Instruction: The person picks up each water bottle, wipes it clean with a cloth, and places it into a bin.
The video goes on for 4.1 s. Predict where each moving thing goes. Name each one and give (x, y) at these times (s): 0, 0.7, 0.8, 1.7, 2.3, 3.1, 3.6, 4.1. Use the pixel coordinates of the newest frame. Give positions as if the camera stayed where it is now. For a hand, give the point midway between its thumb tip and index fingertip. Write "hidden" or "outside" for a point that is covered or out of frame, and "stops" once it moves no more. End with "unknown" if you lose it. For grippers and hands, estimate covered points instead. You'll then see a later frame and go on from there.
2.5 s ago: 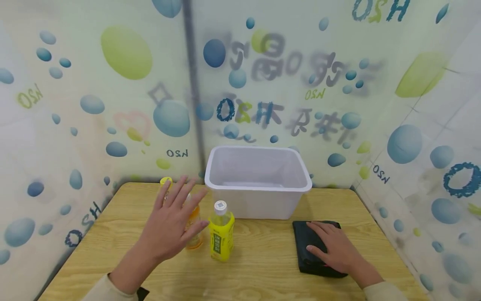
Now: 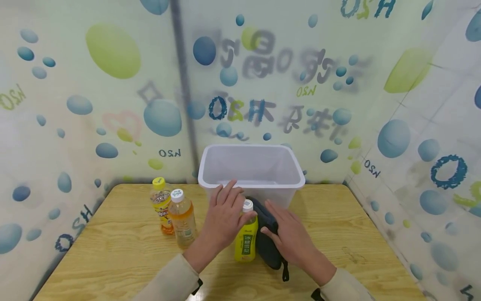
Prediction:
black zippered pouch: (268, 234) (261, 228) (260, 228) (274, 238) (263, 244) (257, 227) (261, 235) (269, 237)
right hand: (260, 216) (251, 219) (251, 220) (251, 248) (253, 234) (251, 223) (251, 241) (249, 249)

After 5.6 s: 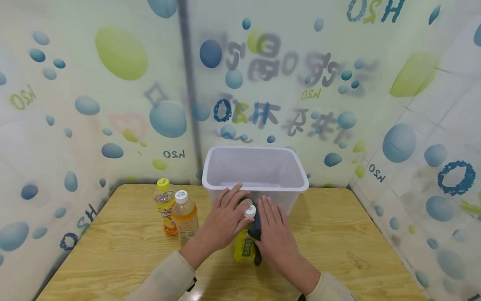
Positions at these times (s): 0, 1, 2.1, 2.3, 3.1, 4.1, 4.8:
black zippered pouch: (256, 228) (269, 238) (261, 243) (261, 240) (263, 236) (262, 242) (271, 238)
right hand: (249, 219) (253, 247) (254, 234) (256, 228) (256, 218) (253, 236) (250, 246)

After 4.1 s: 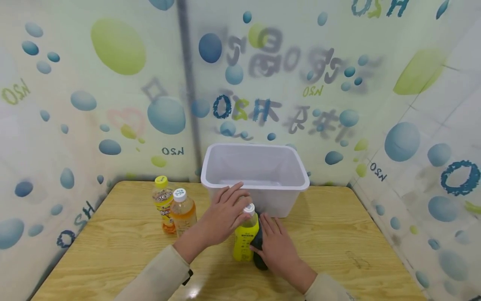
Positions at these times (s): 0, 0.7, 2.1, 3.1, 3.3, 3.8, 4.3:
black zippered pouch: (262, 241) (271, 237) (259, 231) (272, 239) (272, 239) (262, 240) (256, 229)
right hand: (252, 235) (250, 245) (252, 221) (251, 252) (252, 252) (256, 228) (253, 220)

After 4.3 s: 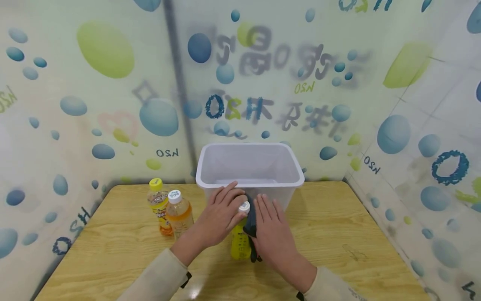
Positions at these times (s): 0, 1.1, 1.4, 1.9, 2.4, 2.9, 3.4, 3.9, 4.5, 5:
black zippered pouch: (252, 227) (268, 236) (269, 235) (266, 236) (265, 238) (262, 236) (258, 230) (252, 228) (255, 238) (265, 236)
right hand: (248, 219) (248, 251) (252, 247) (259, 235) (259, 234) (256, 229) (251, 216) (245, 219) (246, 236) (245, 249)

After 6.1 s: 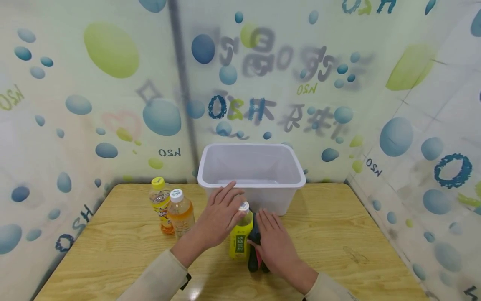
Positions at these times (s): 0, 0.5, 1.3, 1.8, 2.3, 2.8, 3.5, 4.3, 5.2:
black zippered pouch: (257, 240) (253, 230) (255, 239) (265, 236) (261, 241) (256, 234) (255, 231) (267, 236) (265, 238)
right hand: (249, 229) (247, 218) (248, 234) (248, 248) (247, 236) (247, 216) (249, 225) (249, 250) (258, 232)

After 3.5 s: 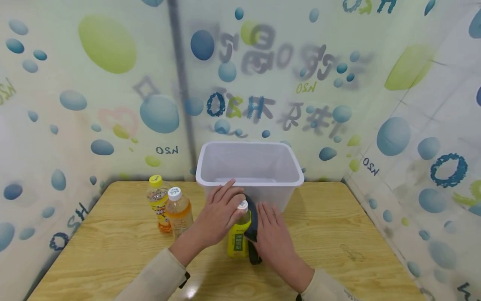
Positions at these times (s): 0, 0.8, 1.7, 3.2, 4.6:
black zippered pouch: (253, 230) (265, 234) (263, 237) (255, 227) (256, 238)
right hand: (248, 224) (247, 248) (256, 231) (249, 218) (249, 226)

